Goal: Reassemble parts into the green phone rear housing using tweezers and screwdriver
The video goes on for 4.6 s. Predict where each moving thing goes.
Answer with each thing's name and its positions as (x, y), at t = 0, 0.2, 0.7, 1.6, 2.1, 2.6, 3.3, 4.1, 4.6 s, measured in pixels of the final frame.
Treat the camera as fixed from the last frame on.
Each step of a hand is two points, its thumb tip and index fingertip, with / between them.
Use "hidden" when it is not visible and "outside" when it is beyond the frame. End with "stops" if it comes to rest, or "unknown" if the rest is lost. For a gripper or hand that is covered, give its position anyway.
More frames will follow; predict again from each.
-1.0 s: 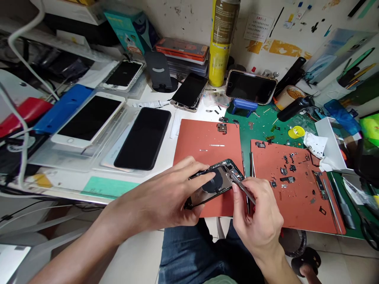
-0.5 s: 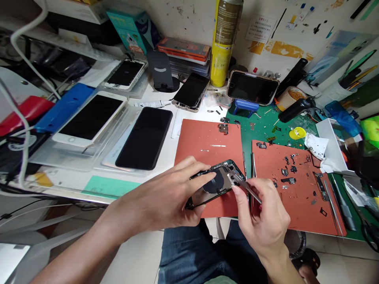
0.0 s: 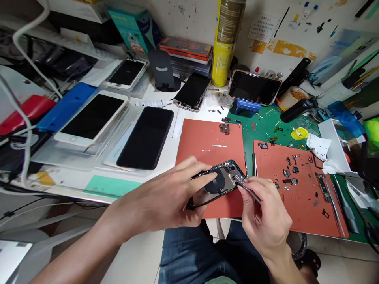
left hand: (198, 204)/(214, 195) (203, 204)/(222, 190) (204, 205)/(216, 193) (201, 203)/(217, 193) (203, 205)/(222, 186) (203, 205)/(220, 189) (203, 203)/(219, 187) (201, 205)/(218, 189) (204, 204)/(224, 186)
right hand: (245, 189)/(242, 187) (242, 183)/(245, 186) (245, 184)/(243, 184) (244, 189)/(241, 188) (243, 186)/(242, 186) (244, 184)/(242, 181) (245, 182)/(244, 179) (243, 187)/(241, 183) (241, 188)/(238, 186)

